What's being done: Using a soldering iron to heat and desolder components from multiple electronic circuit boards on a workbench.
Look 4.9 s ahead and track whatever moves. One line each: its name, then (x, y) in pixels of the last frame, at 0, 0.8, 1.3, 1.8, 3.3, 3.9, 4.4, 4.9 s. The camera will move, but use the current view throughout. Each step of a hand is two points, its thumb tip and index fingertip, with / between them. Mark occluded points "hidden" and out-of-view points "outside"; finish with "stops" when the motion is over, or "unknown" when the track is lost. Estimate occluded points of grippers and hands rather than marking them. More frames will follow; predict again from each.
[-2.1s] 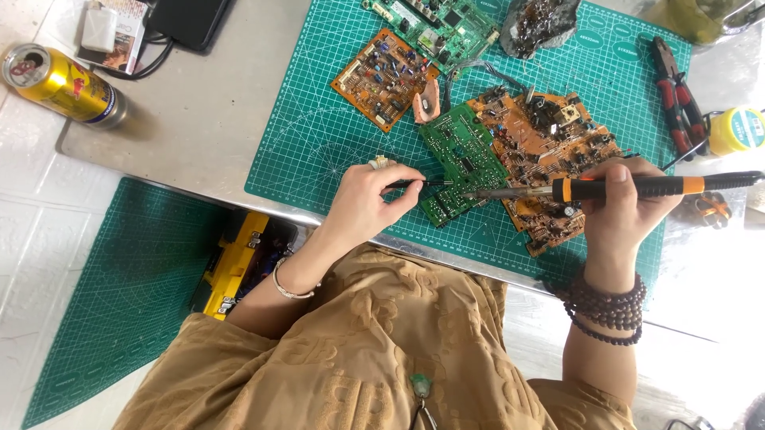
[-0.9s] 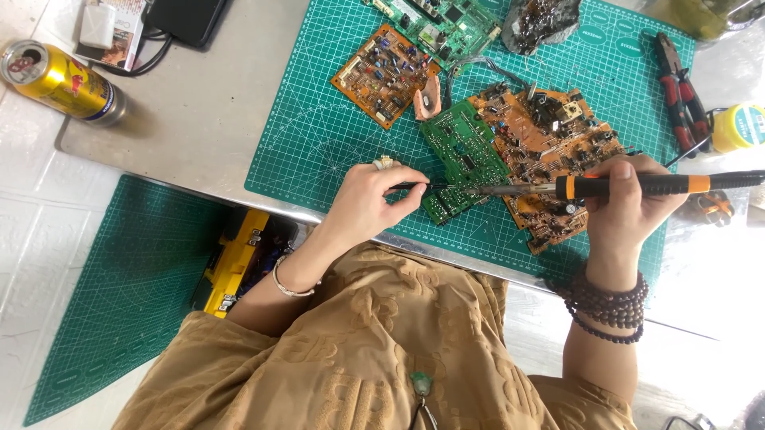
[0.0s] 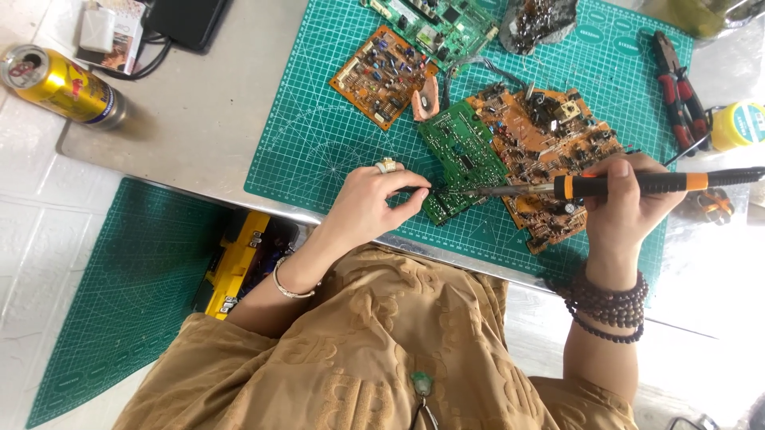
black and orange soldering iron: (601, 185) (606, 187) (605, 186) (605, 187) (598, 191) (594, 191) (579, 194) (580, 194)
right hand: (622, 162)/(612, 180) (626, 164)/(614, 187) (624, 164)/(609, 187) (627, 164)/(623, 177) (617, 167)/(605, 184) (610, 168)/(593, 183) (593, 174)/(573, 181) (591, 173)/(573, 180)

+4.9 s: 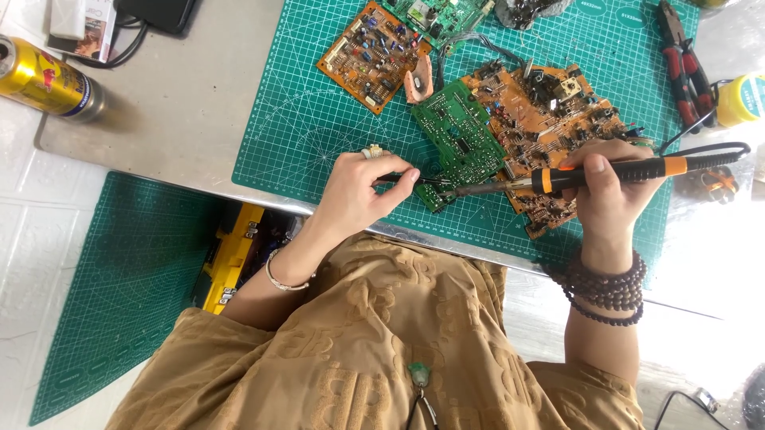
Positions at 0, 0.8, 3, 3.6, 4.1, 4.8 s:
black and orange soldering iron: (581, 177) (584, 176) (760, 163) outside outside (708, 116)
black tweezers: (391, 178) (392, 174) (405, 184) stops
left hand: (417, 173)/(417, 177) (419, 171)/(418, 173) outside outside outside outside
right hand: (594, 154)/(574, 162) (599, 152)/(577, 160) outside outside outside (762, 84)/(708, 110)

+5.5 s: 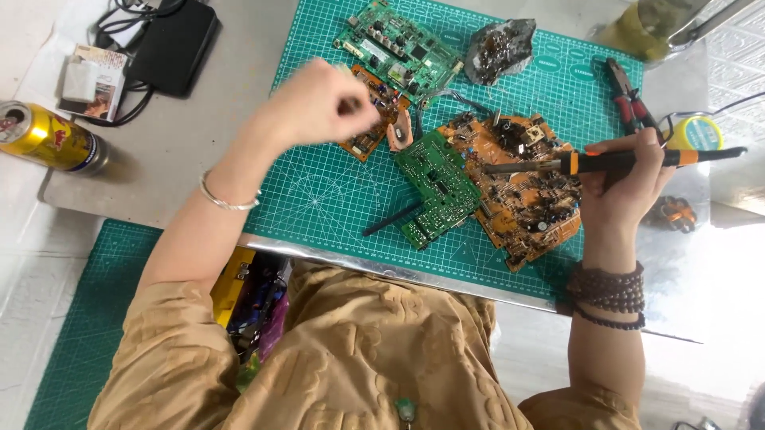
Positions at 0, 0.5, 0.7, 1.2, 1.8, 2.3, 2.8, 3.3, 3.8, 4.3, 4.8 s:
black and orange soldering iron: (607, 161) (600, 160) (594, 161) (554, 168) (553, 173) (557, 165) (555, 168) (541, 174) stops
black tweezers: (393, 220) (391, 208) (382, 175) (375, 143) (369, 142) (367, 138) (366, 142) stops
left hand: (373, 116)/(356, 130) (395, 213)/(391, 208) (393, 175)/(394, 169) (390, 155)/(392, 159) (390, 159)/(387, 165) (386, 154)/(389, 158) stops
right hand: (649, 134)/(601, 158) (643, 133)/(595, 155) (638, 135)/(589, 154) (583, 146)/(553, 162) (580, 152)/(549, 165) (578, 151)/(557, 158) (572, 151)/(557, 164) (553, 155)/(538, 162) stops

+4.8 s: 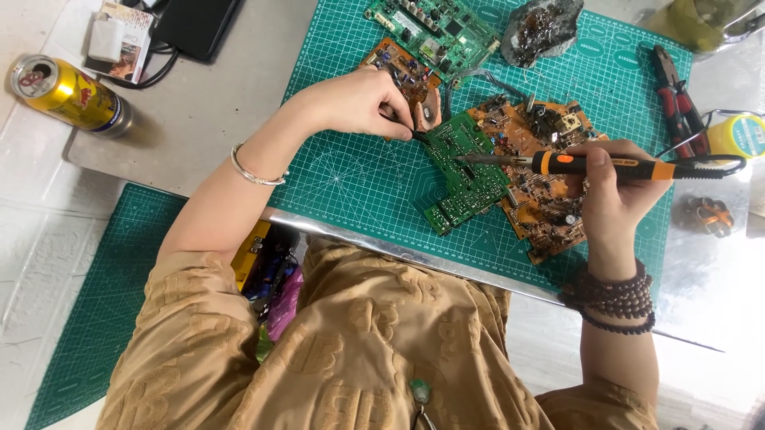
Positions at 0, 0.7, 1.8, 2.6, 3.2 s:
black and orange soldering iron: (578, 165) (591, 163) (608, 153) stops
right hand: (596, 144)/(576, 153) (615, 145)/(591, 156) (633, 134)/(612, 151) (628, 132)/(606, 144) (629, 132)/(608, 145)

